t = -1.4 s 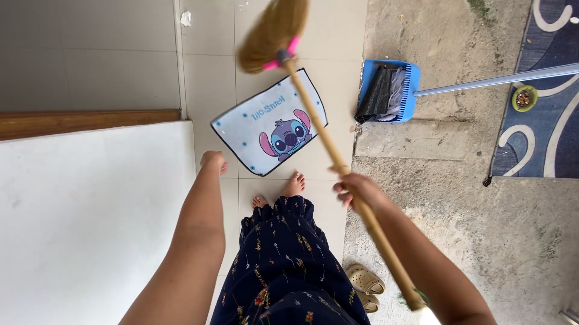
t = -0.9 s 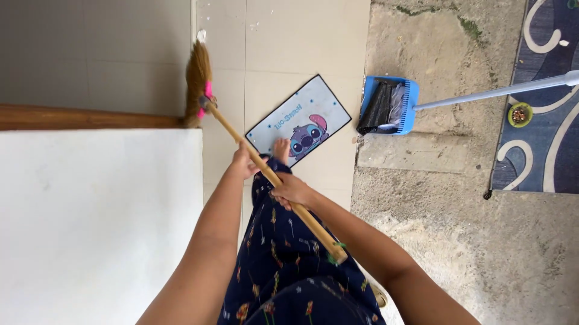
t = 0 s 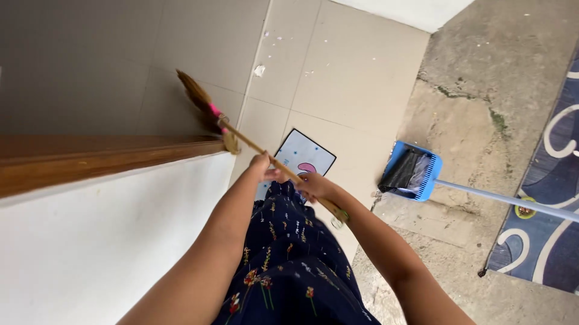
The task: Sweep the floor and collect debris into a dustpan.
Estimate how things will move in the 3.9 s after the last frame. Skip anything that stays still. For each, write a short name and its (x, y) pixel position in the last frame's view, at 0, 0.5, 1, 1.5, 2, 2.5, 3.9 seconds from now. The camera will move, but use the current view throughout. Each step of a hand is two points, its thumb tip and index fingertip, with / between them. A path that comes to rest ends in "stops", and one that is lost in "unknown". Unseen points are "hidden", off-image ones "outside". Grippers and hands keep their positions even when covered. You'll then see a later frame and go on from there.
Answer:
straw broom with bamboo handle: (253, 145) (299, 115) (225, 27) (303, 43) (297, 10) (318, 54) (308, 60)
left hand: (268, 154)/(274, 160) (264, 135)/(268, 138) (259, 74)/(268, 80) (317, 72)/(320, 82) (306, 43)/(308, 53) (328, 99)/(324, 109) (307, 100)/(304, 108)
right hand: (297, 187)/(299, 189) (324, 173)/(323, 171) (252, 62)/(256, 67) (317, 69)/(314, 79) (308, 40)/(306, 50) (328, 97)/(320, 99) (306, 90)/(300, 98)

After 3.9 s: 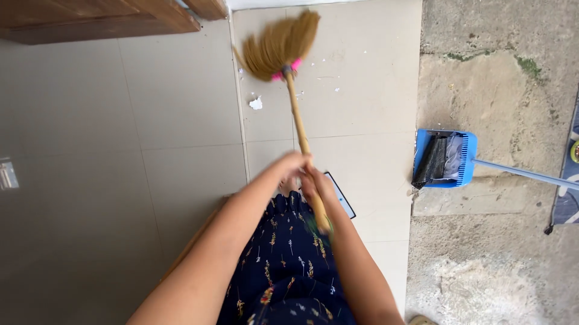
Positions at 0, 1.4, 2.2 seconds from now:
straw broom with bamboo handle: (298, 121) (412, 138) (408, 224)
left hand: (311, 156)/(311, 165) (401, 183)/(391, 180) (414, 281)/(407, 276)
right hand: (309, 164)/(307, 177) (411, 198)/(402, 202) (420, 298)/(408, 294)

